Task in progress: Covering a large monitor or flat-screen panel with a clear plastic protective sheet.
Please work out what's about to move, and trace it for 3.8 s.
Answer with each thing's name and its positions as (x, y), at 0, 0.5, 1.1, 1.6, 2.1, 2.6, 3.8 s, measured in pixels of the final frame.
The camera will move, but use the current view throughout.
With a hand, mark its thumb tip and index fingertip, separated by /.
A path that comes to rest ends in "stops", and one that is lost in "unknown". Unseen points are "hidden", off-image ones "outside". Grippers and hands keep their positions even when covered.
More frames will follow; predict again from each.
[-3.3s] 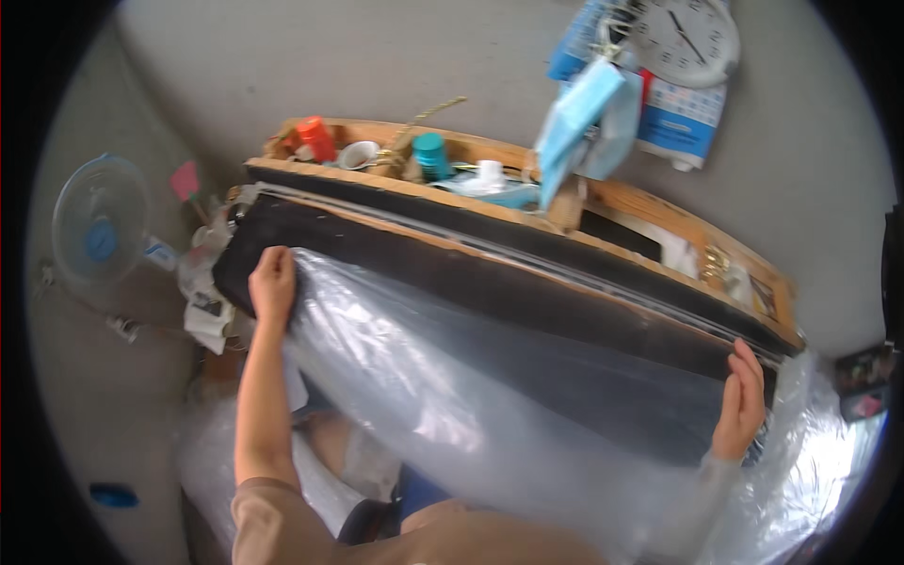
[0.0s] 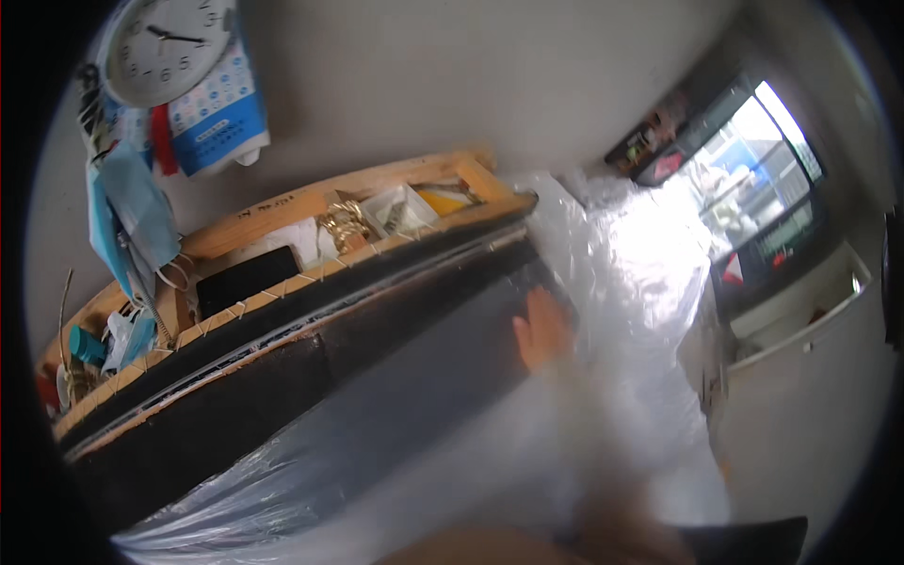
clear plastic sheet: (424, 452) (424, 465) (279, 456) (315, 440) (409, 463) (414, 501) (386, 468)
right hand: (525, 320)/(539, 291) (500, 295)/(500, 288) (535, 227)/(538, 224) (529, 225)/(533, 212) (515, 274)/(520, 255) (414, 502)/(392, 477) (516, 331)/(535, 303)

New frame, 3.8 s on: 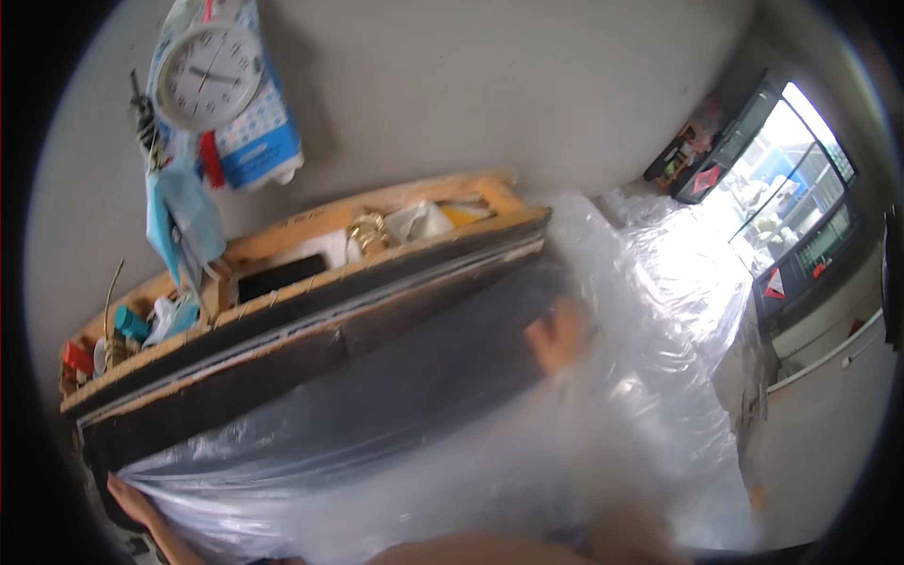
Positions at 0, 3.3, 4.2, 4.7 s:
clear plastic sheet: (395, 452) (312, 474) (332, 421) (359, 437)
left hand: (117, 464)/(111, 459) (117, 500)/(118, 496) (110, 398)/(105, 405) (118, 438)/(98, 418)
right hand: (538, 339)/(559, 315) (571, 253)/(576, 247) (582, 226)/(574, 230) (539, 272)/(539, 262)

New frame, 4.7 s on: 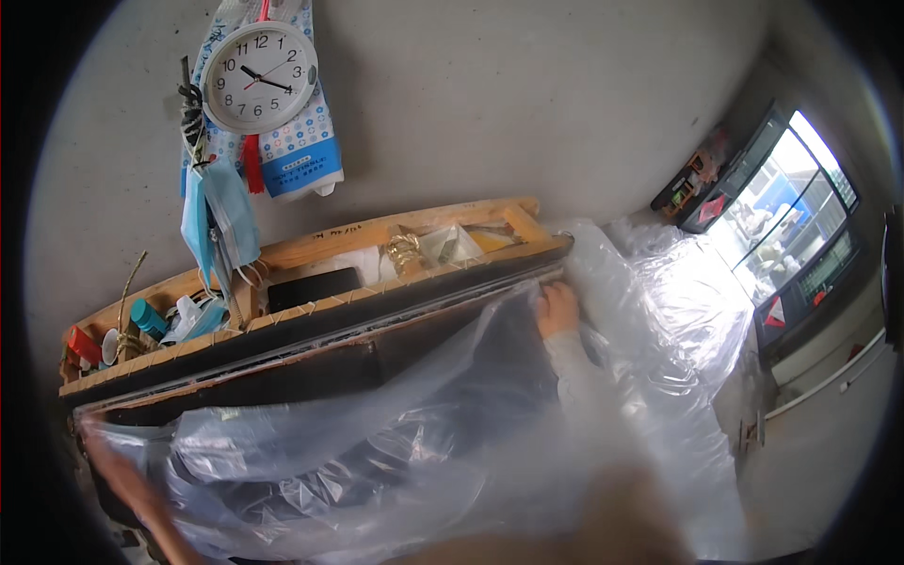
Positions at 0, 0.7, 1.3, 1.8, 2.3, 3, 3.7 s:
clear plastic sheet: (388, 459) (433, 509) (440, 505) (476, 479) (428, 471) (399, 452) (286, 492)
left hand: (117, 455)/(93, 432) (411, 453)/(410, 433) (133, 475)/(131, 453) (149, 397)/(148, 378) (126, 491)/(121, 487) (126, 447)/(123, 442) (131, 439)/(141, 454)
right hand: (549, 297)/(550, 287) (449, 448)/(458, 443) (551, 494)/(540, 494) (620, 375)/(629, 342) (567, 369)/(574, 341) (563, 298)/(580, 286) (261, 452)/(265, 454)

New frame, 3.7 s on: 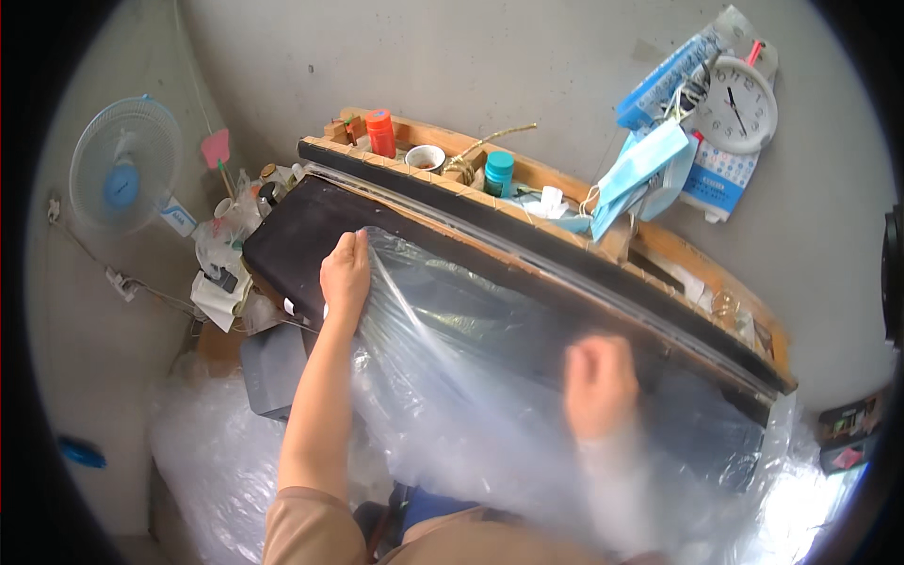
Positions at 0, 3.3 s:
clear plastic sheet: (508, 403) (552, 472)
left hand: (359, 240)/(352, 258) (212, 259)/(219, 256)
right hand: (545, 359)/(545, 363) (765, 432)/(773, 431)

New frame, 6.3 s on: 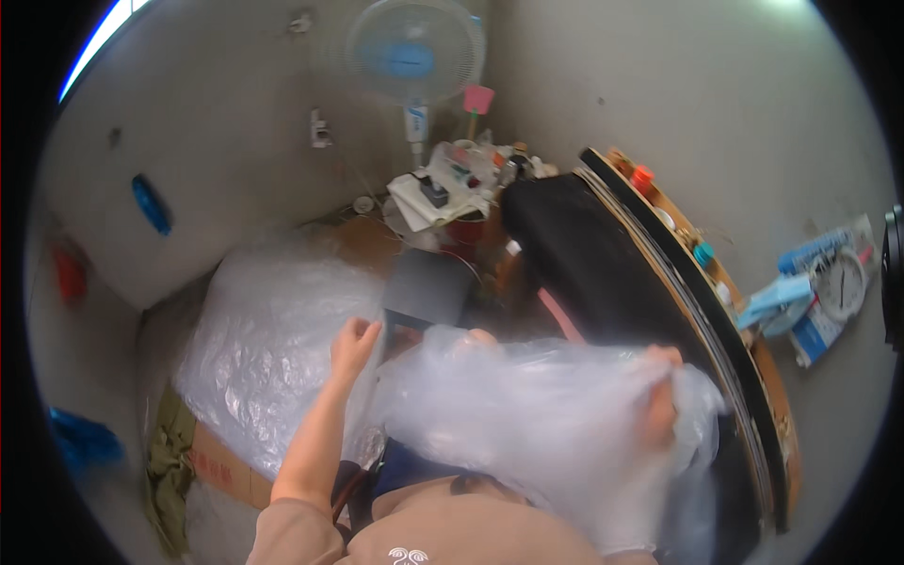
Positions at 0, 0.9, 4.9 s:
clear plastic sheet: (537, 417) (446, 419) (241, 317)
left hand: (388, 334)/(377, 333) (349, 471)/(340, 467) (278, 489)/(272, 488)
right hand: (613, 379)/(618, 364) (510, 277)/(515, 271) (372, 286)/(357, 269)

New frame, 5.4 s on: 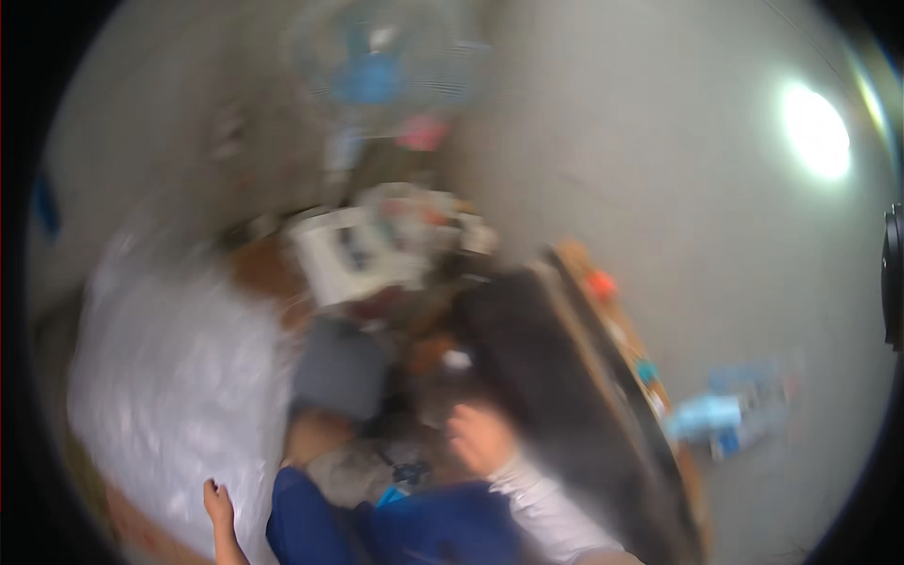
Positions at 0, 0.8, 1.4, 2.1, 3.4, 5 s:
left hand: (224, 490)/(214, 481) (596, 469)/(594, 464) (603, 483)/(598, 476) (596, 486)/(590, 479) (571, 372)/(574, 372) unknown
right hand: (462, 447)/(460, 428) outside outside outside outside outside

